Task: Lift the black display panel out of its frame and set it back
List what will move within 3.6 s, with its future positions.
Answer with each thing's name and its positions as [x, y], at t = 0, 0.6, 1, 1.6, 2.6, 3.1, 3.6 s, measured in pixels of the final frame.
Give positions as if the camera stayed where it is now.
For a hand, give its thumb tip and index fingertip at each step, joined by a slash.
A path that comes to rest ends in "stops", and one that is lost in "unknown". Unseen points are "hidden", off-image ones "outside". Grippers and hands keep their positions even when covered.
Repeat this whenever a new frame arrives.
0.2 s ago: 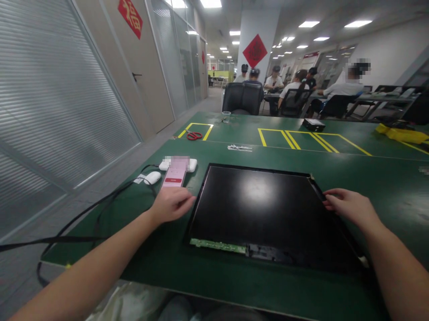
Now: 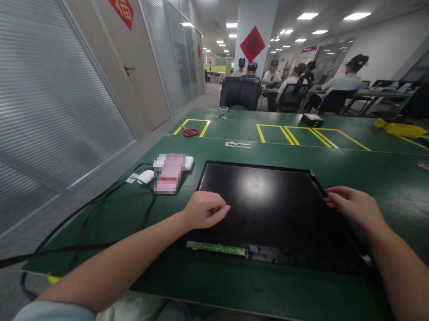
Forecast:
black display panel: [265, 206] [265, 206] [265, 206] [262, 199] stops
left hand: [227, 206]/[219, 216] [208, 195]/[206, 182] [200, 190]/[203, 180] [204, 184]/[200, 175] [199, 183]/[198, 175] [202, 184]/[197, 174] [202, 179]/[205, 173]
right hand: [328, 194]/[324, 194] [338, 190]/[335, 190] [323, 198]/[321, 195] stops

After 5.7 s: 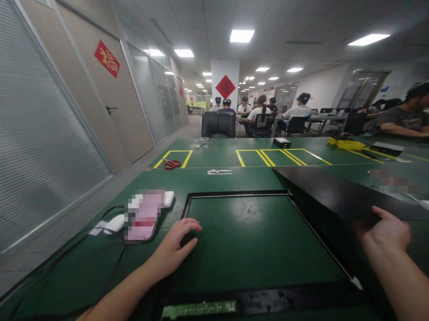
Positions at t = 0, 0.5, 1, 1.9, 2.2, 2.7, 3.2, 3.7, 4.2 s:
black display panel: hidden hidden [331, 192] [277, 203] [261, 219] [228, 233] [241, 233] [244, 231] [245, 231]
left hand: [193, 238]/[200, 233] [194, 241]/[202, 237] [196, 240]/[202, 238] [170, 208]/[180, 204] [181, 218]/[188, 210] [172, 218]/[170, 206] [191, 228]/[187, 214] [197, 231]/[194, 215] [199, 231]/[193, 212]

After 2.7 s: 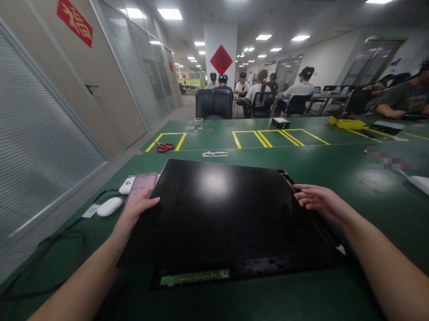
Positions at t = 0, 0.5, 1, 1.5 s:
black display panel: [223, 212] [235, 212] [239, 210] [239, 210]
left hand: [165, 200]/[163, 188] [185, 209]/[182, 195] [191, 211]/[188, 197] [193, 211]/[187, 193]
right hand: [299, 193]/[294, 188] [307, 190]/[306, 187] [303, 192]/[301, 192] [303, 193]/[300, 194]

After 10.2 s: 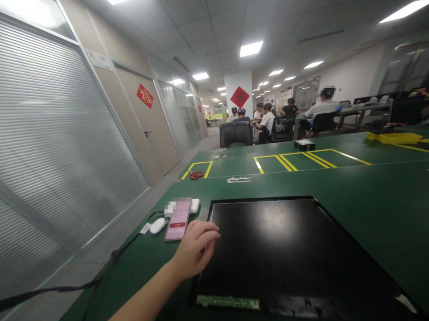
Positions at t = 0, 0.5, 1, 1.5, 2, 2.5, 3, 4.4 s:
black display panel: [282, 245] [282, 245] [282, 245] [282, 245] [265, 240] [261, 238] [260, 239] [259, 235]
left hand: [208, 239]/[220, 240] [214, 239]/[224, 239] [212, 233]/[216, 227] [207, 233]/[211, 221] [204, 224]/[204, 212] [212, 227]/[207, 215] [207, 226]/[211, 214] [210, 231]/[211, 213]

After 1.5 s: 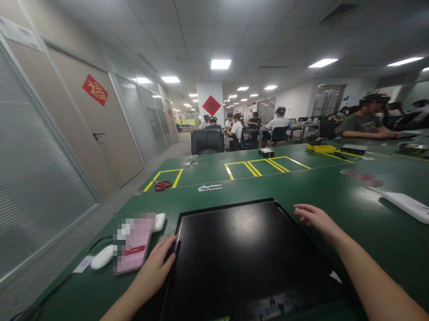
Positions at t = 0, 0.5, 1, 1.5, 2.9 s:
black display panel: [236, 251] [231, 252] [228, 251] [226, 253] [224, 250]
left hand: [173, 253]/[178, 238] [170, 243]/[170, 228] [179, 244]/[174, 232] [173, 245]/[178, 230] [175, 251]/[178, 229]
right hand: [296, 206]/[290, 207] [288, 219]/[284, 215] [288, 220]/[284, 217] [288, 220]/[284, 217] [287, 213]/[287, 216]

